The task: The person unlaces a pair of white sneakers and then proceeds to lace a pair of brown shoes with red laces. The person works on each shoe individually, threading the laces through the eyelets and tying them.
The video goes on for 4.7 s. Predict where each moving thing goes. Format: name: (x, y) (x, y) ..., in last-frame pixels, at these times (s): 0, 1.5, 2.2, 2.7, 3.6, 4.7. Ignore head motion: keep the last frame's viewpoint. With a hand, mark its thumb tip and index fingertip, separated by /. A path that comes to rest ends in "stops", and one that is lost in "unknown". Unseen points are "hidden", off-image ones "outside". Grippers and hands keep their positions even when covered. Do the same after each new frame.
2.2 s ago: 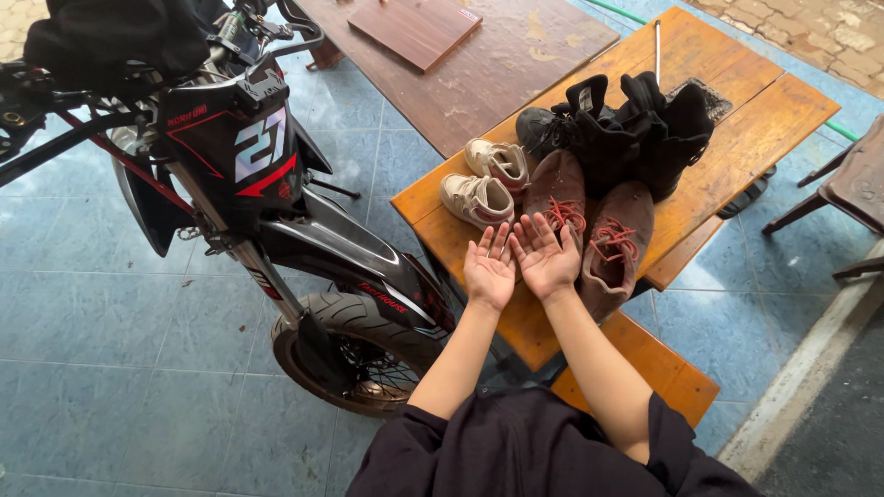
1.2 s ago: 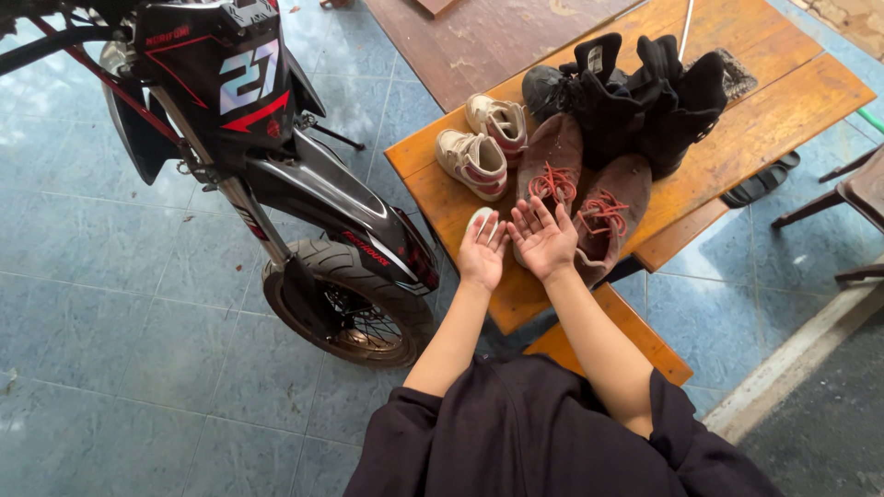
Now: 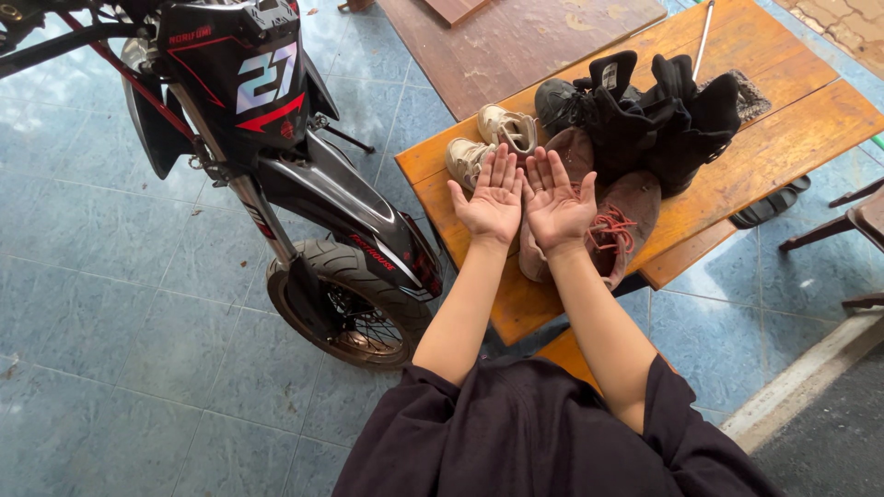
white high-top sneaker with strap: (468, 162) (468, 162) (468, 162) (468, 162) (461, 136) (463, 115)
white oval shoe brush: (488, 238) (488, 238) (488, 235) (486, 233) (451, 226) (540, 110)
left hand: (447, 178)/(494, 149) (446, 180)/(475, 168) (497, 258)/(477, 231) (494, 240)/(473, 220) (473, 164)/(458, 162) (437, 145)/(438, 120)
right hand: (596, 171)/(549, 149) (614, 162)/(570, 140) (579, 208)/(565, 204) (525, 194)/(518, 189) (463, 168)/(465, 162) (526, 129)/(554, 96)

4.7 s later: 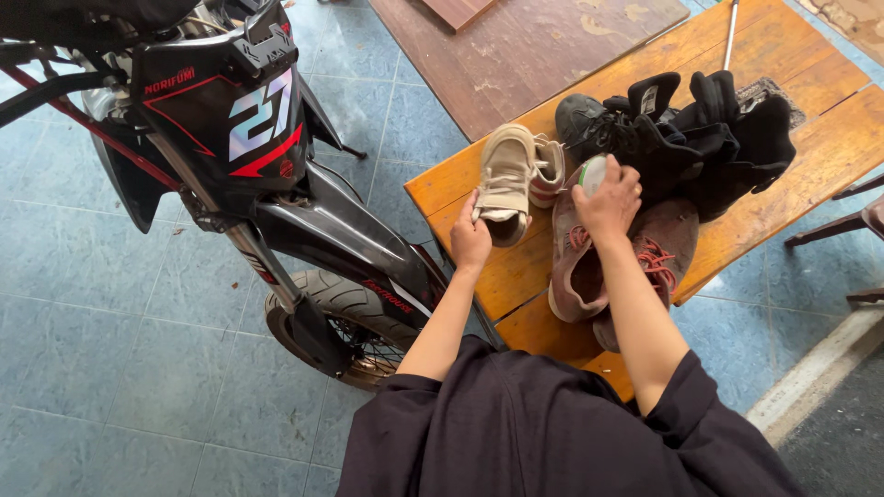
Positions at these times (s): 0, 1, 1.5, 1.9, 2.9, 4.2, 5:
white high-top sneaker with strap: (504, 182) (519, 171) (512, 179) (507, 173) (498, 202) (529, 191) (509, 197)
white oval shoe brush: (594, 178) (597, 201) stops
left hand: (477, 219)/(476, 189) (505, 214)/(495, 184) (495, 225)/(500, 192) (484, 222)/(478, 185) (529, 213)/(515, 217) (459, 207)/(479, 202) (517, 214)/(498, 194)
right hand: (575, 195)/(609, 161) (509, 208)/(530, 194) (547, 187)/(548, 193) (582, 183)/(573, 186) (548, 215)/(553, 208) (583, 192)/(589, 194) (562, 193)/(570, 193)

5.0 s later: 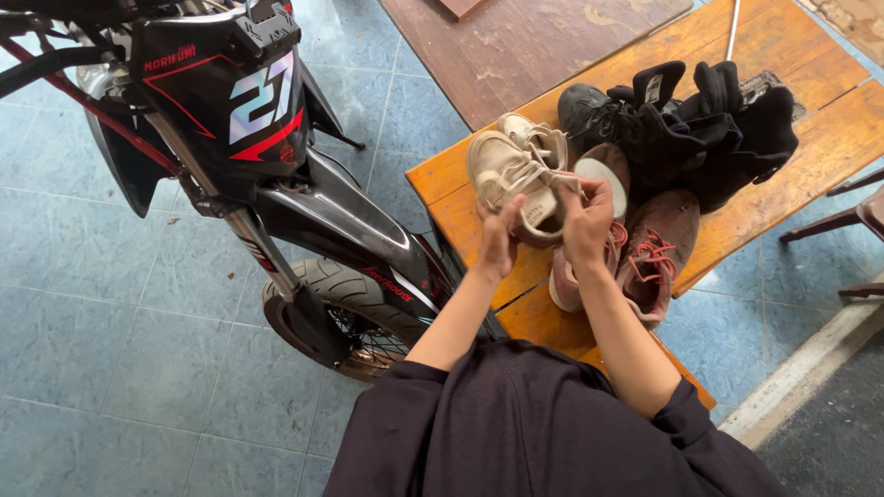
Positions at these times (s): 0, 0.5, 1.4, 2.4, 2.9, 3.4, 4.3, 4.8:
white high-top sneaker with strap: (512, 185) (511, 177) (519, 195) (504, 173) (504, 162) (505, 164) (519, 202) (506, 181)
left hand: (521, 202)/(501, 183) (489, 224)/(485, 177) (496, 208)/(497, 207) (492, 209)/(475, 168) (495, 212)/(470, 164) (496, 214)/(471, 166) (508, 217)/(485, 181) (482, 212)/(475, 174)
right hand: (565, 182)/(573, 182) (559, 191)/(571, 170) (539, 169)/(543, 168) (524, 224)/(517, 211) (515, 209)/(517, 190) (514, 203)/(529, 190) (494, 199)/(496, 196) (547, 182)/(545, 181)

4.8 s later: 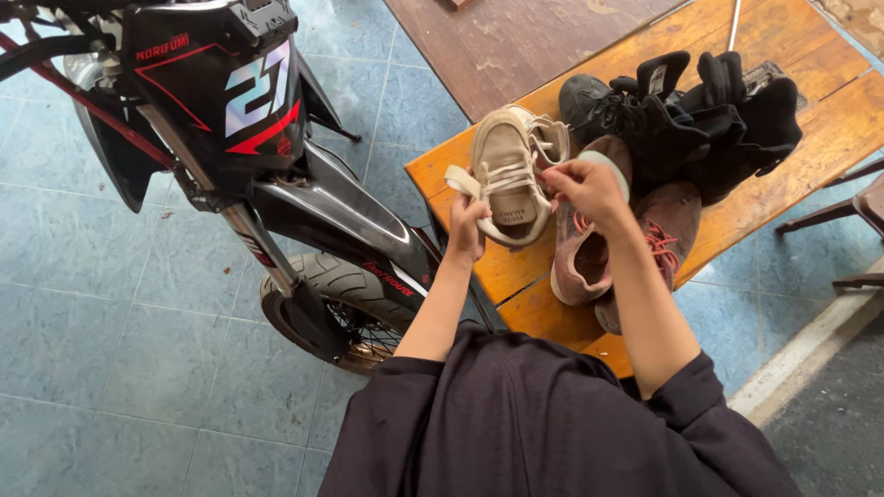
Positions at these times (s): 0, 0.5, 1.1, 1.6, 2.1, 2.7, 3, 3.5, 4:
white high-top sneaker with strap: (508, 177) (515, 180) (521, 177) (522, 176) (506, 173) (518, 174) (516, 175) (522, 175) (526, 187)
left hand: (484, 209)/(477, 170) (494, 202)/(492, 177) (507, 197)/(490, 164) (501, 194)/(501, 174) (483, 203)/(483, 161) (487, 202)/(490, 157) (486, 203)/(492, 161) (490, 212)/(487, 159) (499, 207)/(491, 163)
right hand: (550, 178)/(548, 177) (533, 192)/(536, 183) (555, 175)/(552, 179) (555, 168)/(554, 169) (539, 203)/(536, 191) (524, 199)/(526, 183) (516, 189)/(519, 187) (554, 159)/(545, 148) (544, 171)/(546, 168)

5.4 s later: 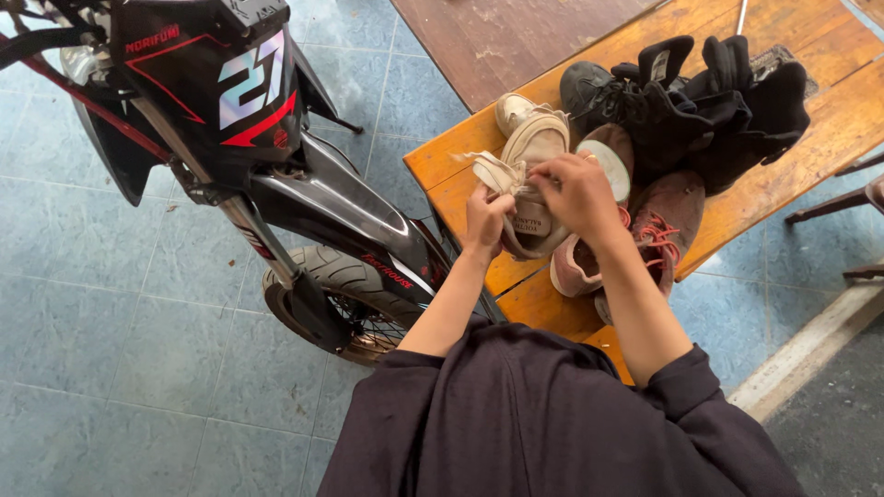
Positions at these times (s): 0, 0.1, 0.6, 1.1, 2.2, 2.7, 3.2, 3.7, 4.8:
white high-top sneaker with strap: (532, 184) (533, 185) (538, 187) (540, 185) (534, 189) (519, 165) (526, 179) stops
left hand: (508, 200)/(510, 182) (510, 201)/(512, 179) (509, 201)/(506, 167) (516, 200)/(515, 169) (507, 202)/(507, 173) (501, 200)/(489, 169) (513, 175)/(511, 168) (539, 180)/(531, 182) (541, 180)/(535, 185)
right hand: (535, 181)/(536, 176) (534, 186)/(534, 181) (567, 173)/(569, 178) (549, 183)/(553, 175) (615, 152)/(614, 153) (542, 198)/(557, 179) (555, 185)/(562, 177) stops

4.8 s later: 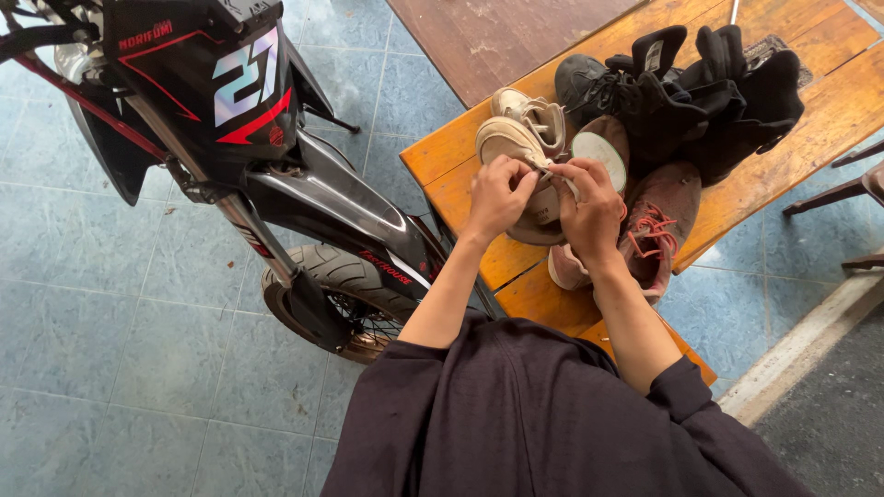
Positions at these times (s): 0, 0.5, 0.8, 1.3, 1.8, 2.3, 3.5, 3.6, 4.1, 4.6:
white high-top sneaker with strap: (524, 178) (529, 172) (532, 172) (526, 177) (546, 167) (546, 168) (529, 169) (524, 168) (524, 169) (527, 179)
left hand: (536, 174)/(530, 179) (481, 168)/(482, 177) (480, 155)/(471, 170) (540, 170)/(529, 176) (492, 145)/(502, 145) (499, 156)/(463, 157) (504, 173)/(472, 156) (496, 172)/(461, 158) (504, 176)/(449, 152) (508, 178)/(452, 151)
right hand: (556, 177)/(556, 167) (568, 168)/(570, 160) (571, 165)/(572, 156) (559, 171)/(561, 161) (583, 163)/(585, 154) (586, 162)/(587, 155) (524, 185)/(522, 182) (529, 186)/(528, 182) (566, 168)/(557, 153) (541, 172)/(532, 166)

